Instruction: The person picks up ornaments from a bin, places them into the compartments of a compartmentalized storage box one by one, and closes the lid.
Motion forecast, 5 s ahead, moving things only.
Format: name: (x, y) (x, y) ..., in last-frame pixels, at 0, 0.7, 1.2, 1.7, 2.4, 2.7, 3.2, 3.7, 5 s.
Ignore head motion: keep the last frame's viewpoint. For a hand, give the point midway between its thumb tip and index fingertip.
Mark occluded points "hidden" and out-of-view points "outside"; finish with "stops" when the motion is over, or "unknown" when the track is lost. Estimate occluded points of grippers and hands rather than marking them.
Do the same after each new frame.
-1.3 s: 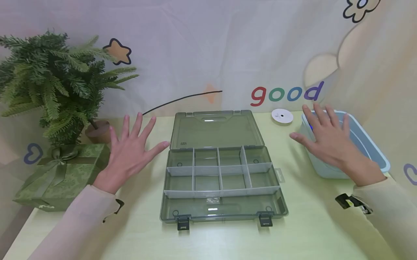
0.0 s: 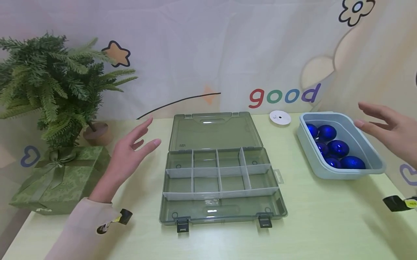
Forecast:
shiny blue ball ornament: (338, 148) (338, 148) (338, 148) (338, 148) (336, 144) (336, 143) (341, 136) (333, 124) (246, 123)
left hand: (162, 129) (169, 144) (172, 152) (173, 156) stops
right hand: (350, 112) (342, 128) (335, 139) (334, 142) (331, 143) (330, 142) (336, 135) (328, 123) (248, 123)

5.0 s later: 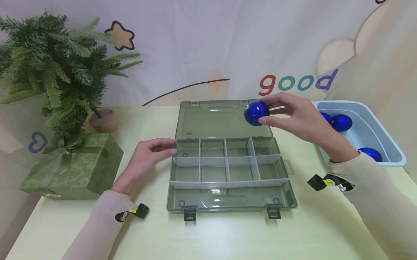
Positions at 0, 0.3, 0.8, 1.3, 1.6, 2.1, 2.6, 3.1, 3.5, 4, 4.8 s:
shiny blue ball ornament: (257, 113) (235, 118) (213, 129) (196, 138) (191, 140) (189, 142) (188, 146) (187, 152) stops
right hand: (259, 113) (239, 118) (216, 128) (199, 136) (194, 138) (192, 141) (192, 145) (199, 135) (223, 124) (289, 104) (330, 133)

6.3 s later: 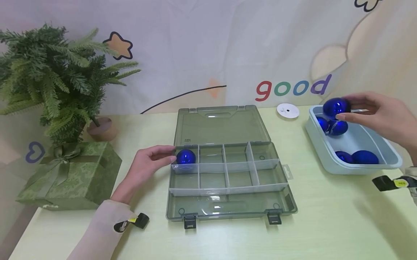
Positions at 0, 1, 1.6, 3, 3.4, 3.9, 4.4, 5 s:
shiny blue ball ornament: (337, 109) (239, 127) (216, 143) (213, 156) stops
right hand: (334, 108) (242, 127) (219, 142) (224, 140) (255, 122) (296, 113) (325, 116) (331, 123)

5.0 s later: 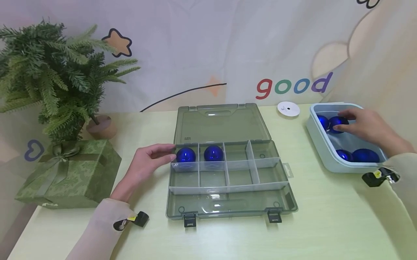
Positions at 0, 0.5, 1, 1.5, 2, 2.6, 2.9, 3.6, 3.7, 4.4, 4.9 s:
matte blue ball ornament: (338, 124) (338, 127) (349, 118) (329, 103) (282, 111) (247, 129) (242, 136) (239, 147) (239, 147) (235, 153) (235, 153)
right hand: (332, 121) (331, 125) (342, 116) (323, 102) (280, 113) (245, 129) (240, 136) (238, 145) (237, 146) (262, 130) (306, 113)

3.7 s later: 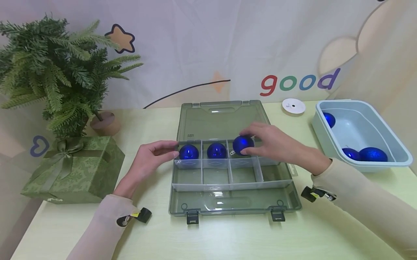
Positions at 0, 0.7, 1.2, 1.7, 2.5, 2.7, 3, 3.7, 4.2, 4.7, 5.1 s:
shiny blue ball ornament: (351, 154) (351, 154) (351, 154) (351, 154) (349, 152) (349, 152) (349, 147) (342, 118) (306, 123) (281, 134) (271, 142)
right hand: (241, 144) (266, 128) (312, 111) (340, 130) (337, 151) (337, 151) (340, 143) (338, 115) (305, 122) (279, 132) (269, 138)

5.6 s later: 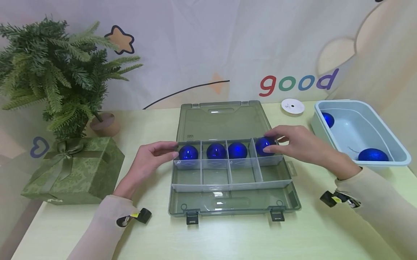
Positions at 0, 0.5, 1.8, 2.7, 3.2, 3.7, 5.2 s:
glittery blue ball ornament: (373, 155) (373, 155) (373, 155) (367, 143) (364, 136) (331, 125) (194, 162)
right hand: (262, 143) (278, 135) (357, 144) unknown

